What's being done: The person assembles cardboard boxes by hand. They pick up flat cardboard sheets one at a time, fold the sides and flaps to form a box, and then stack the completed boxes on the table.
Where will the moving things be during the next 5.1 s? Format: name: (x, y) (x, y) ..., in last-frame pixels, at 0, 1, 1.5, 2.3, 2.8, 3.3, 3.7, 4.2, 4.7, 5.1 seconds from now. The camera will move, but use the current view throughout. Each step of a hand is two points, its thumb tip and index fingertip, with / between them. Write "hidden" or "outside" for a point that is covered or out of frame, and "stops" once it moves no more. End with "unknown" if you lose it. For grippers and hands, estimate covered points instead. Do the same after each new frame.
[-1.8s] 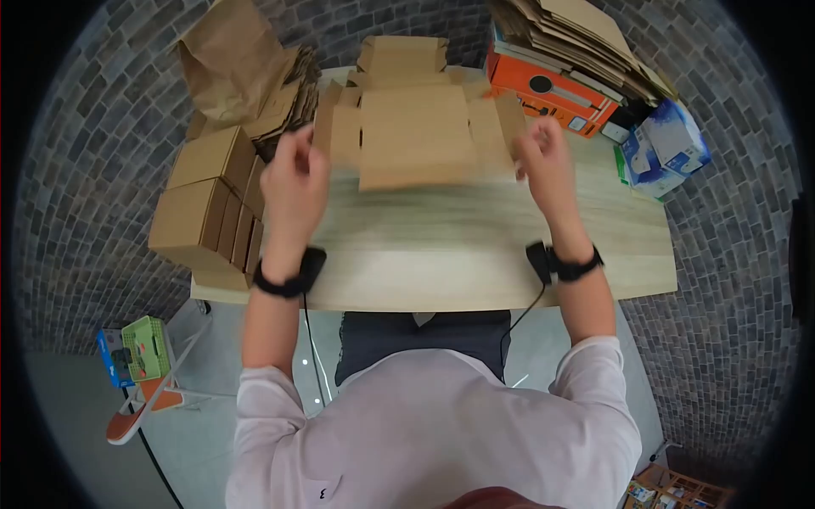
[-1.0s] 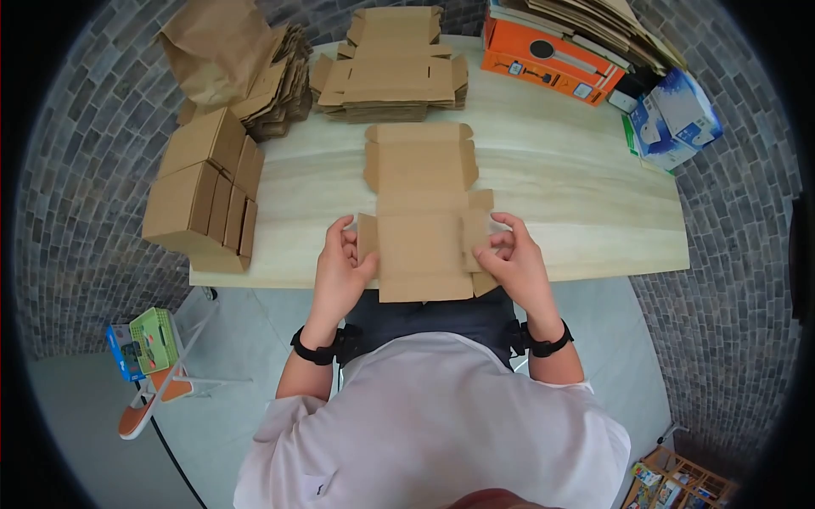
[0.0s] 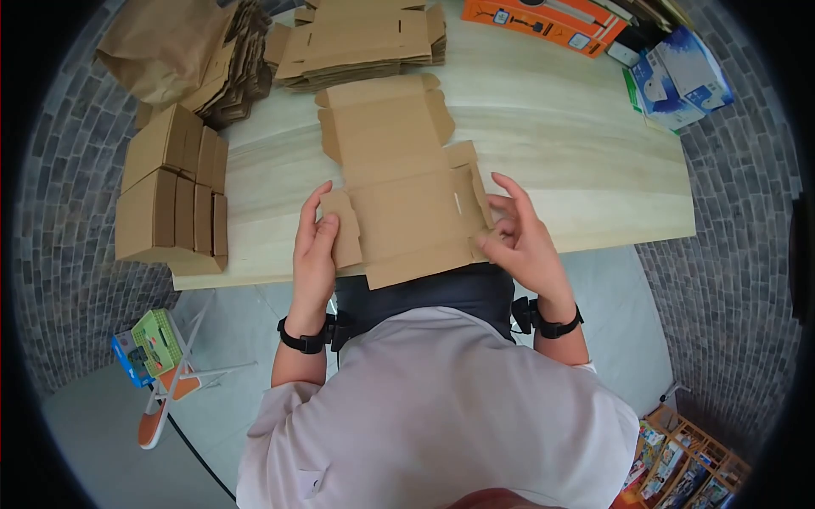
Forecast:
brown cardboard mailer box: (401, 191) (396, 186) (402, 186) (398, 184) (397, 181) (408, 188) (409, 181) (421, 210) (434, 236) (428, 229)
left hand: (331, 213)/(325, 182) (378, 258)/(352, 251) (392, 271)/(361, 252) (395, 260)/(343, 183) (391, 259)/(342, 183) (394, 265)/(354, 186) (395, 253)/(343, 183) (392, 256)/(349, 195) (403, 256)/(372, 186) (399, 221)/(369, 177)
right hand: (481, 235)/(497, 178) (496, 212)/(488, 213) (481, 211)/(497, 196) (485, 219)/(489, 192) (499, 209)/(497, 182) (507, 202)/(495, 157) (502, 201)/(482, 176) (483, 198)/(485, 181) (474, 212)/(496, 155) (470, 204)/(498, 148)

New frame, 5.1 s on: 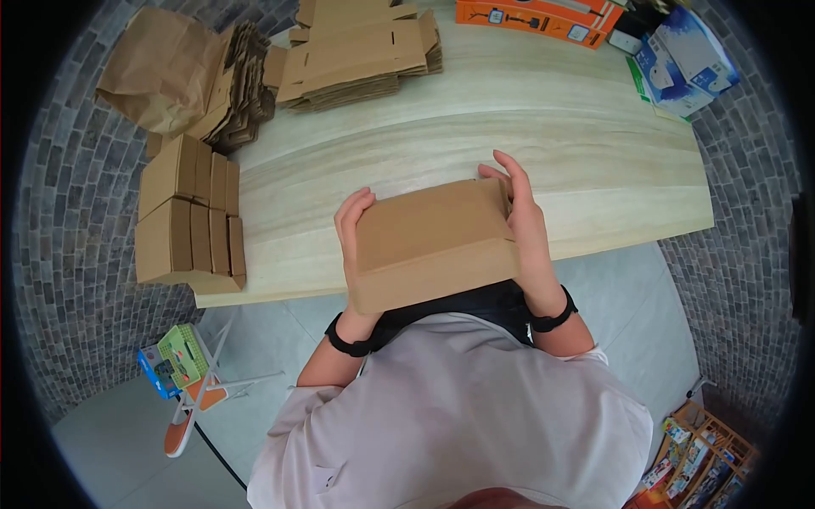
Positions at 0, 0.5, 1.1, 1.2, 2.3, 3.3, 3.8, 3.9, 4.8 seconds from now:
brown cardboard mailer box: (434, 242) (450, 259) (436, 263) (435, 262) (422, 259) (415, 217) (411, 211) (409, 210) (426, 230)
left hand: (406, 235)/(373, 195) (412, 308)/(398, 241) (415, 310)/(380, 262) (414, 301)/(382, 260) (387, 318)/(373, 245) (392, 282)/(366, 217) (397, 294)/(367, 210) (400, 299)/(367, 210) (400, 307)/(399, 243)
right hand: (475, 214)/(500, 155) (484, 210)/(487, 172) (494, 202)/(479, 179) (494, 203)/(478, 180) (481, 234)/(470, 204) (467, 224)/(477, 205) (466, 212)/(467, 198) (470, 210)/(467, 196) (469, 218)/(488, 183)

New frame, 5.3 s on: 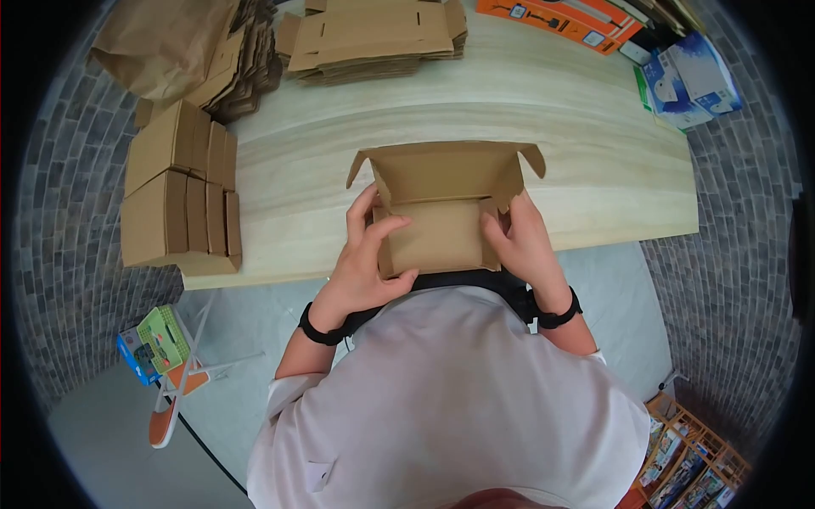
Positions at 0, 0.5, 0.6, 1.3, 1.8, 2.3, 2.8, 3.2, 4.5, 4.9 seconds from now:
brown cardboard mailer box: (443, 210) (442, 228) (439, 228) (444, 247) (441, 243) (439, 217) (441, 210) (446, 212) (443, 196) (446, 207)
left hand: (415, 269)/(410, 219) (418, 244)/(381, 214) (412, 237)/(388, 213) (420, 262)/(402, 208) (395, 258)/(407, 222) (393, 229)/(376, 189) (400, 211)/(384, 173) (407, 198)/(389, 162) (394, 180)/(385, 180) (423, 192)/(402, 155)
right hand: (489, 219)/(487, 184) (485, 228)/(486, 185) (483, 232)/(484, 188) (481, 251)/(474, 208) (497, 261)/(468, 231) (481, 248)/(475, 199) (479, 238)/(487, 183) (476, 239)/(491, 176) (471, 242)/(497, 168) (477, 231)/(505, 165)

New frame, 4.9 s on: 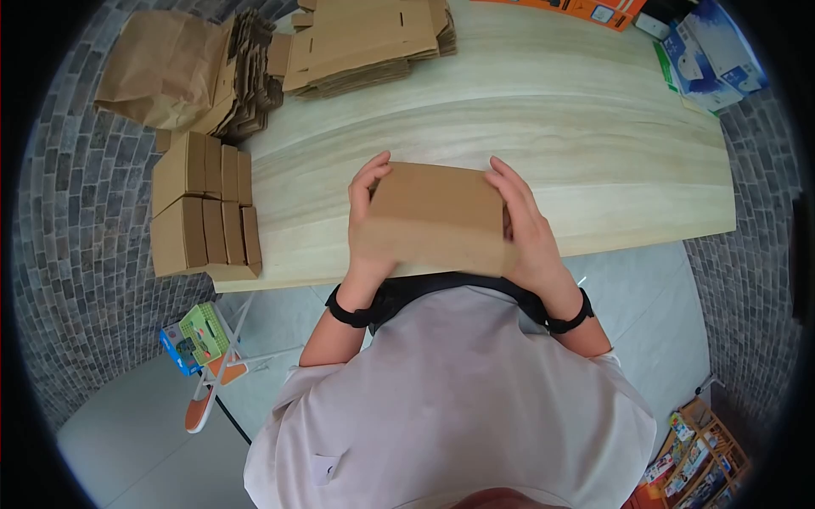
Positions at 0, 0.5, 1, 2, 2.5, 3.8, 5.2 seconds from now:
brown cardboard mailer box: (437, 216) (441, 232) (443, 234) (414, 234) (412, 232) (419, 225) (421, 225)
left hand: (415, 202)/(392, 165) (397, 249)/(408, 200) (396, 272)/(411, 241) (366, 252)/(338, 219) (371, 254)/(335, 203) (366, 246)/(348, 188) (371, 268)/(370, 228)
right hand: (473, 238)/(495, 169) (496, 256)/(483, 209) (500, 256)/(485, 233) (484, 240)/(483, 188) (491, 235)/(478, 190) (488, 221)/(477, 187) (491, 233)/(484, 212)

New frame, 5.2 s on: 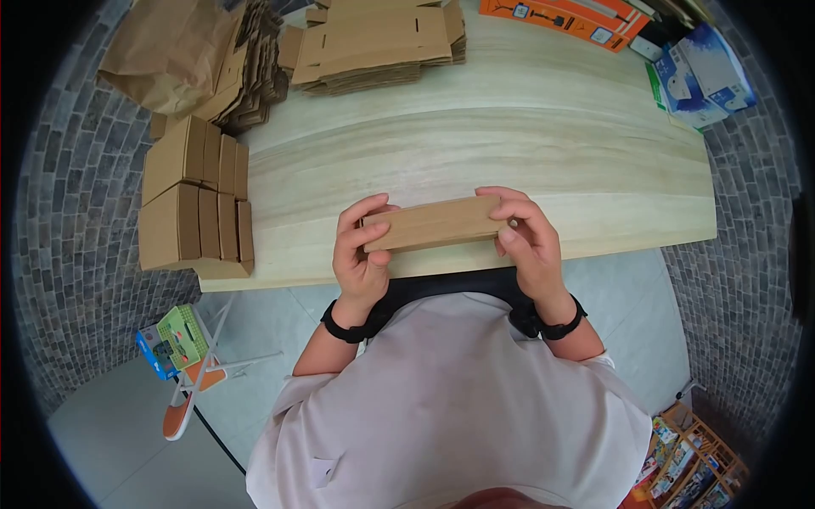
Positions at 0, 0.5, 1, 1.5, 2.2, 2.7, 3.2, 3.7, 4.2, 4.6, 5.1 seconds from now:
brown cardboard mailer box: (436, 223) (430, 224) (426, 221) (425, 227) (402, 239) (132, 181) (152, 165) (154, 167) (158, 158) stops
left hand: (385, 263)/(382, 224) (380, 257)/(363, 199) (376, 251)/(366, 204) (376, 255)/(379, 226) (342, 257)/(326, 213) (112, 245)/(82, 226) (137, 206)/(126, 190) (134, 208)/(122, 193) (267, 189)/(257, 160) (303, 59)/(280, 47) (314, 48)/(280, 45)
right hand: (503, 232)/(496, 213) (479, 243)/(495, 190) (487, 237)/(496, 196) (481, 242)/(488, 210) (460, 258)/(457, 214) (183, 202)/(134, 225) (178, 165)/(150, 171) (179, 165)/(155, 168) (370, 32)/(362, 9) (459, 27)/(475, 19) (451, 26)/(472, 10)

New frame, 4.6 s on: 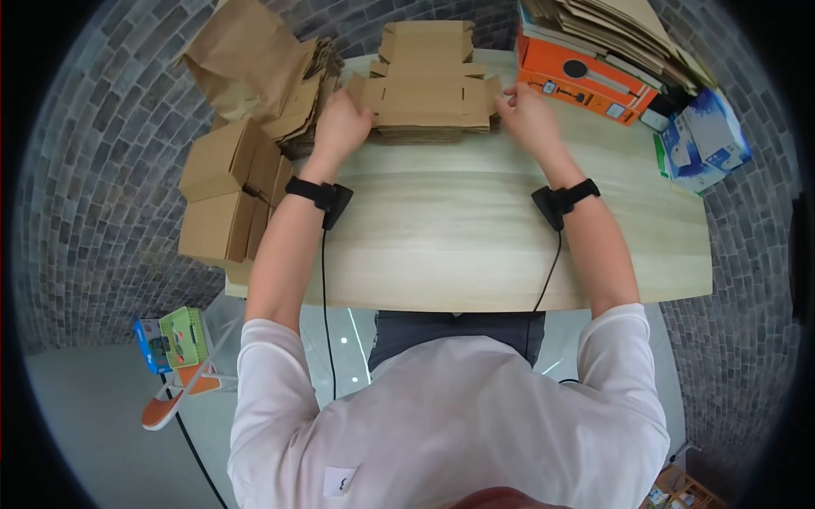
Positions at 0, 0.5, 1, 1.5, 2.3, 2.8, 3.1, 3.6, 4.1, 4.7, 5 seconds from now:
flat die-cut cardboard sheet: (424, 80) (426, 79) (438, 83) (438, 84) (401, 143) (418, 219) (429, 228) (445, 251) stops
left hand: (366, 107)/(346, 90) (374, 98)/(344, 88) (378, 113)/(359, 97) (375, 110)/(362, 88) (334, 176)/(331, 161) (353, 279)/(335, 250) (375, 278)/(367, 260) (393, 294)/(383, 253) (394, 289)/(384, 242) (392, 278)/(381, 234) (385, 274)/(379, 231)
right hand: (498, 101)/(511, 94) (491, 99)/(509, 85) (502, 104)/(515, 83) (497, 111)/(512, 79) (525, 155)/(525, 144) (503, 261)/(498, 238) (506, 263)/(510, 239) (508, 271)/(507, 243) (507, 275)/(503, 230) (505, 275)/(521, 224) (532, 279)/(530, 234)

